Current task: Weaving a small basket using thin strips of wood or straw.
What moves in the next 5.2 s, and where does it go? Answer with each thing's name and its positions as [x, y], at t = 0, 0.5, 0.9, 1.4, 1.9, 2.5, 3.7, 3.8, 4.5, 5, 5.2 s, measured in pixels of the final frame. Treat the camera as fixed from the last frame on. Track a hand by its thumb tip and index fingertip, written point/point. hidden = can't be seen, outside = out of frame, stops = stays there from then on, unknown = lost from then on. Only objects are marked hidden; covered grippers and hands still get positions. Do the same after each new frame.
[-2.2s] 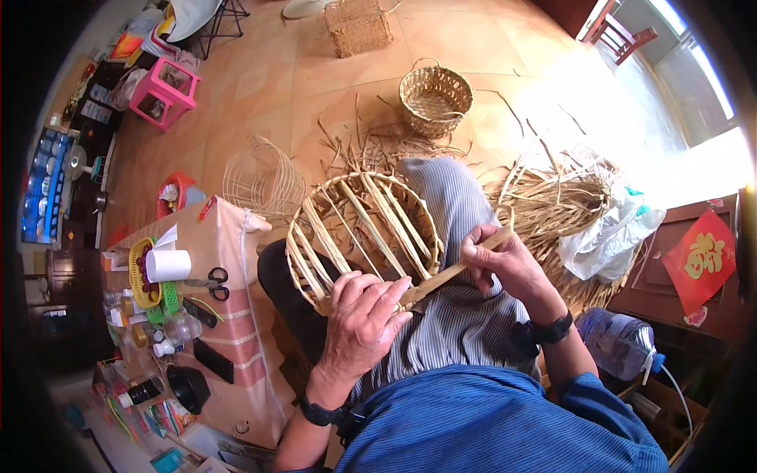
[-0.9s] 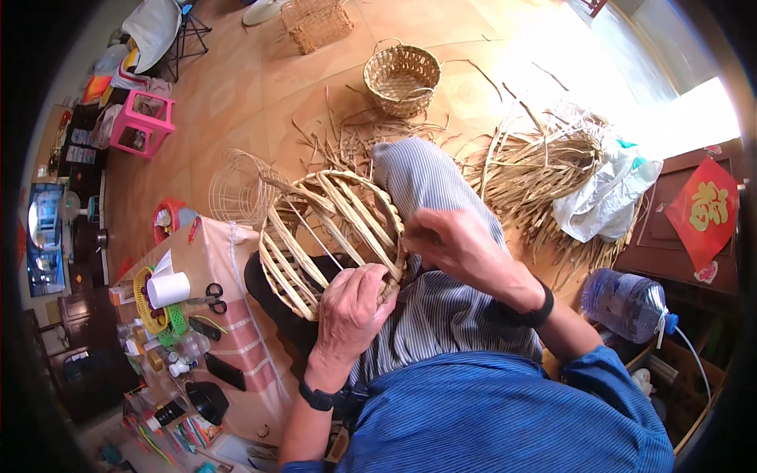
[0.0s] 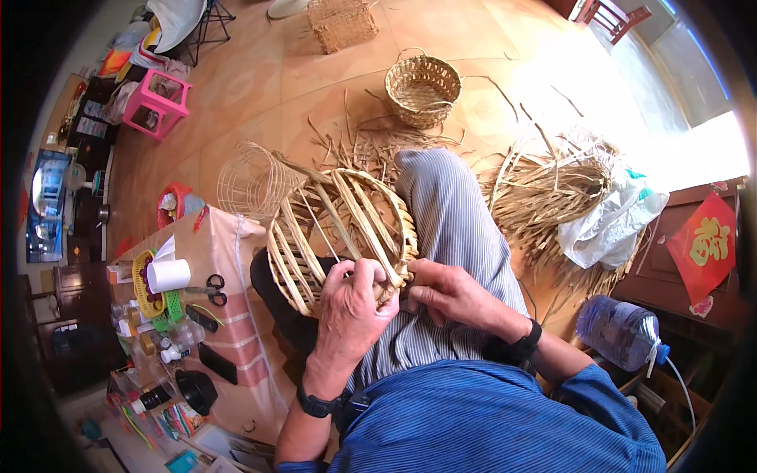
flat straw weaving strip: [335, 216] [335, 214] [339, 215] [427, 264] [436, 261] [393, 298] [343, 220] [324, 207] [363, 189] [363, 176] [362, 179]
left hand: [392, 293]/[376, 275] [398, 293]/[388, 285] [401, 295]/[390, 284] [407, 300]/[392, 275] [404, 300]/[388, 275] [411, 304]/[378, 286] [369, 252]/[362, 265] [367, 251]/[362, 264] [365, 221]/[356, 216] [373, 222]/[351, 195] [374, 222]/[344, 198]
right hand: [416, 288]/[404, 267] [412, 297]/[395, 281] [430, 290]/[429, 283] [448, 275]/[445, 269] [463, 252]/[475, 248] [401, 331]/[417, 322] [538, 142]/[505, 131] [483, 195]/[460, 185] [414, 285]/[395, 270] [428, 277]/[401, 270] [429, 278]/[401, 271]

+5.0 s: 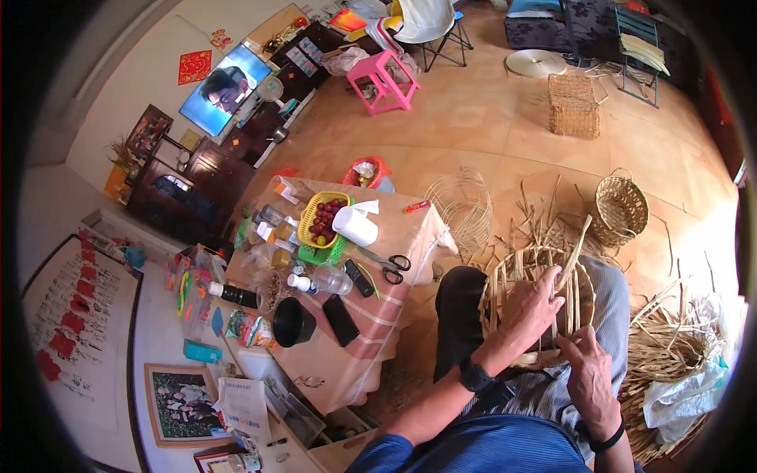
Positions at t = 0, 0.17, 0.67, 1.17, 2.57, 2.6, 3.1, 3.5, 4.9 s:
flat straw weaving strip: [571, 260] [570, 262] [573, 264] [556, 293] [508, 327] [508, 328] [491, 328] [487, 326] [465, 334]
left hand: [559, 298]/[555, 269] [559, 298]/[552, 268] [558, 300]/[554, 272] [529, 317]/[531, 300] [466, 356]/[469, 350] [465, 360]/[470, 354] [449, 354]/[438, 362] [446, 346]/[437, 353] [522, 319]/[520, 313]
right hand: [574, 358]/[562, 343] [574, 359]/[561, 343] [575, 358]/[560, 345] [575, 352]/[561, 341] [557, 355]/[558, 349] [557, 355]/[557, 350] [550, 360]/[553, 351] [533, 378]/[544, 356] [532, 347]/[541, 345]

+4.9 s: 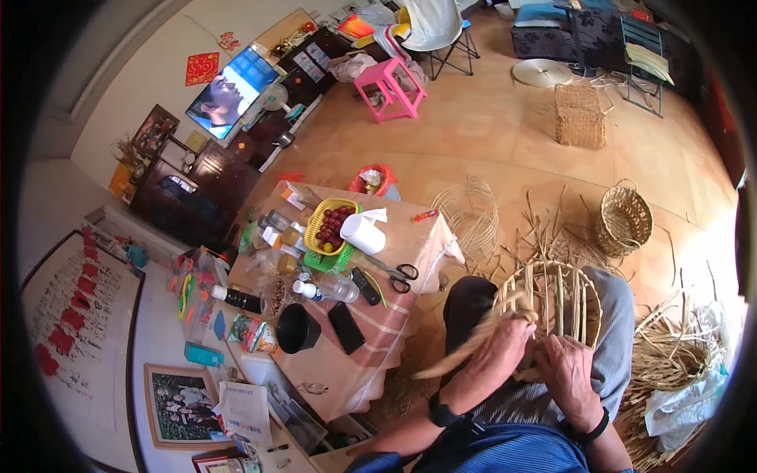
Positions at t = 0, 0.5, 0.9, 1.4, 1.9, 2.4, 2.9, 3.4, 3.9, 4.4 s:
flat straw weaving strip: [473, 343] [567, 280] [557, 286] [485, 375] [448, 381] [446, 357] [495, 373] [433, 399] [508, 361] [501, 354]
left hand: [530, 328]/[528, 322] [534, 317]/[531, 309] [523, 334]/[516, 313] [464, 359]/[471, 362] [399, 359]/[407, 384] [409, 346]/[433, 357] [499, 375]/[502, 368] [510, 365]/[510, 366] [510, 365]/[499, 370] [501, 365]/[498, 366]
right hand: [539, 356]/[548, 354] [537, 364]/[541, 360] [537, 360]/[546, 359] [540, 362]/[547, 357] [540, 362]/[543, 351] [516, 366]/[516, 359] [516, 369]/[519, 360] [530, 356]/[529, 351] [531, 354]/[528, 350] [523, 354]/[524, 350]

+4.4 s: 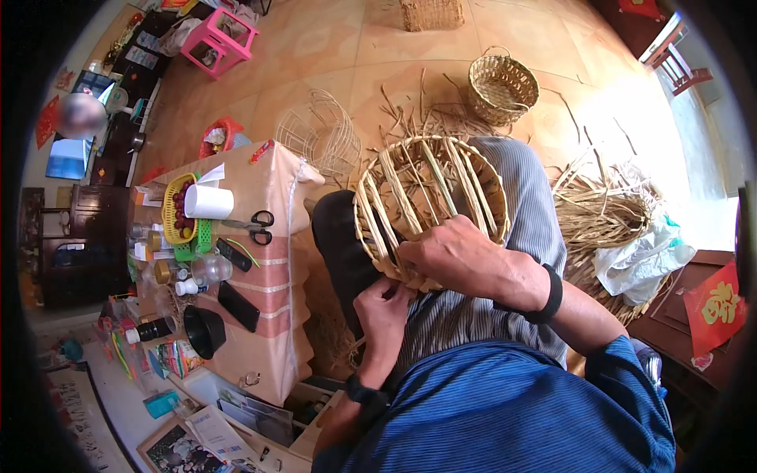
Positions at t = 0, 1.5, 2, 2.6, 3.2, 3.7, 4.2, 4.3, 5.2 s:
flat straw weaving strip: [396, 272] [404, 281] [418, 260] [435, 234] [390, 320] [412, 339] [440, 346] [441, 347] [430, 334]
left hand: [405, 281]/[403, 283] [406, 283]/[420, 289] [413, 285]/[420, 290] [410, 284]/[421, 285] [395, 286]/[409, 292] [410, 287]/[414, 282] [424, 297]/[414, 273] [427, 296]/[412, 271] [397, 278]/[399, 270]
right hand: [421, 265]/[419, 260] [393, 274]/[390, 264] [408, 271]/[392, 269] [459, 207]/[477, 190] [394, 391]/[379, 381] [446, 402]/[423, 381] [478, 426]/[468, 421] [483, 434]/[475, 427] [507, 420]/[463, 416]

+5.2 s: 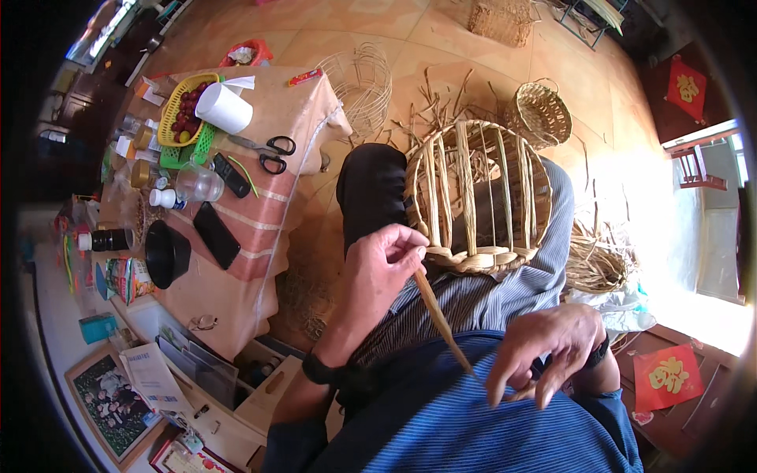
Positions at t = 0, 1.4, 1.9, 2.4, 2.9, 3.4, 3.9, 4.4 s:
flat straw weaving strip: [438, 317] [401, 323] [384, 296] [368, 269] [423, 257] [434, 224] [443, 262] [479, 256]
left hand: [420, 251]/[422, 244] [421, 246]/[413, 244] [426, 256]/[422, 246] [437, 260]/[434, 258] [438, 255]/[430, 259] [432, 247]/[423, 259] [434, 262]/[421, 262] [431, 256]/[423, 262]
right hand: [537, 408]/[492, 403] [446, 244]/[453, 243] [445, 256]/[450, 244] [455, 262]/[445, 249] [455, 256]/[446, 238] [455, 237]/[456, 223] [479, 293]/[479, 278] [496, 271]/[504, 271]

